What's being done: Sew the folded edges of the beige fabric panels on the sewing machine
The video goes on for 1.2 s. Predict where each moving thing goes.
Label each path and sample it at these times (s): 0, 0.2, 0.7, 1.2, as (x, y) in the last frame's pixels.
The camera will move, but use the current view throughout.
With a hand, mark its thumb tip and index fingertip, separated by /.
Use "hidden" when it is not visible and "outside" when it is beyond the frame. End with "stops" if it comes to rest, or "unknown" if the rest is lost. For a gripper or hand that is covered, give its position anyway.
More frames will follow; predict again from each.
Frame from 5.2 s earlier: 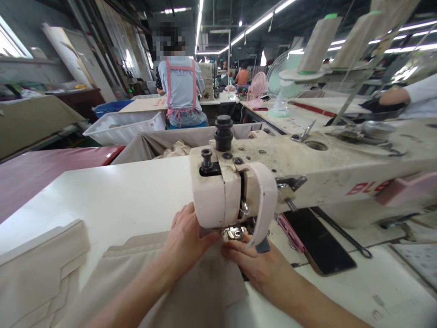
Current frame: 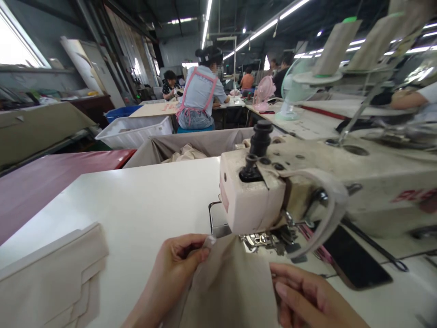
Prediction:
beige fabric panel: (229, 290) (221, 286) (216, 289) (215, 295)
left hand: (208, 247)/(211, 240) (203, 261)/(204, 232) (236, 279)/(247, 262) (244, 252)/(237, 261)

